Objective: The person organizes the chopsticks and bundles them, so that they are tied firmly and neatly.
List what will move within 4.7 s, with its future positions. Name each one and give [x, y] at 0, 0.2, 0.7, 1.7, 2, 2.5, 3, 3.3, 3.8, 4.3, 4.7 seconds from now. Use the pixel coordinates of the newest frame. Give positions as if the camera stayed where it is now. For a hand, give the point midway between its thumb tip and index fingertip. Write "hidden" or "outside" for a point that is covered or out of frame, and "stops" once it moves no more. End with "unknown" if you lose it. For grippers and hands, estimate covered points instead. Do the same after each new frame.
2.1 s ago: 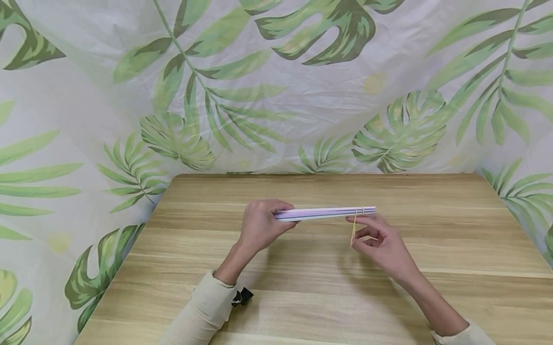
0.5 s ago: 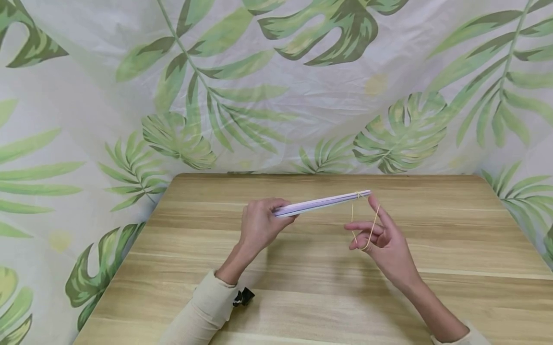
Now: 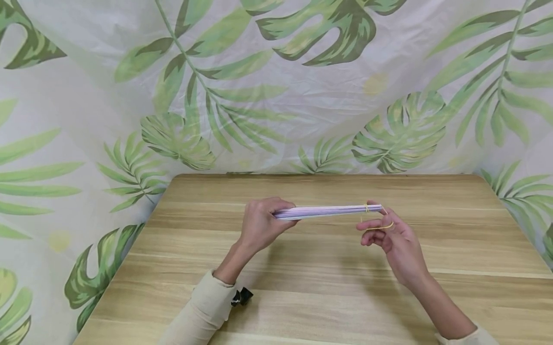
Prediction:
bundle of pastel chopsticks: [320, 212] [321, 215] [322, 222] [319, 219] [318, 219] [316, 216] [319, 220] [317, 214] [318, 216] [323, 223] [323, 222]
yellow rubber band: [373, 218] [376, 219] [371, 223] [360, 221] [357, 220] [353, 220] [350, 221] [349, 214] [348, 216] [347, 226] [344, 223]
right hand: [361, 210] [361, 209] [347, 217] [341, 221] [342, 221] [349, 218] [332, 221] [340, 214] [340, 217] [330, 224] [333, 225]

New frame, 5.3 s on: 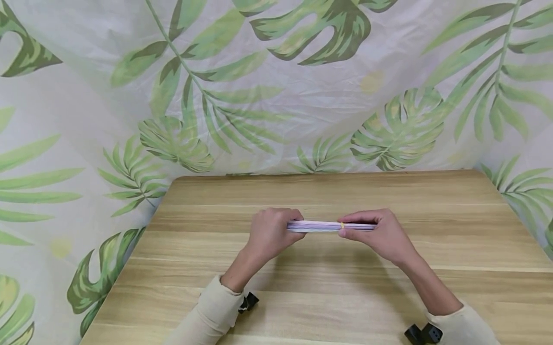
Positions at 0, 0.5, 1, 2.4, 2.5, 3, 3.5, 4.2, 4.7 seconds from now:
yellow rubber band: [342, 227] [339, 224] [339, 231] [334, 231] [334, 231] [332, 228] [330, 235] [322, 226] [323, 226]
left hand: [291, 226] [289, 225] [295, 230] [298, 231] [299, 231] [297, 230] [302, 235] [294, 228] [289, 225]
right hand: [328, 227] [332, 226] [322, 232] [319, 231] [318, 232] [322, 230] [313, 236] [335, 227] [343, 229]

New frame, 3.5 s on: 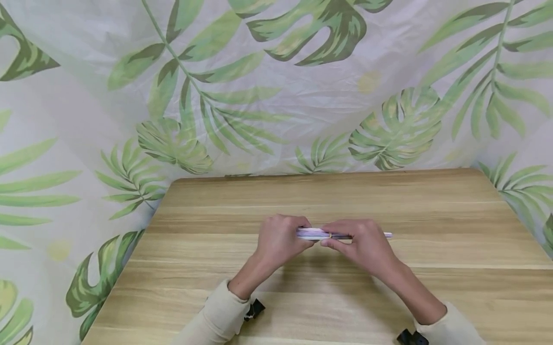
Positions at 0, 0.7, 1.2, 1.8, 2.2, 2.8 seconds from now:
yellow rubber band: [329, 235] [321, 225] [322, 225] [323, 231] [322, 236] [321, 242]
left hand: [301, 235] [293, 228] [288, 225] [285, 232] [284, 237] [284, 243]
right hand: [312, 235] [334, 227] [341, 228] [345, 232] [343, 237] [340, 241]

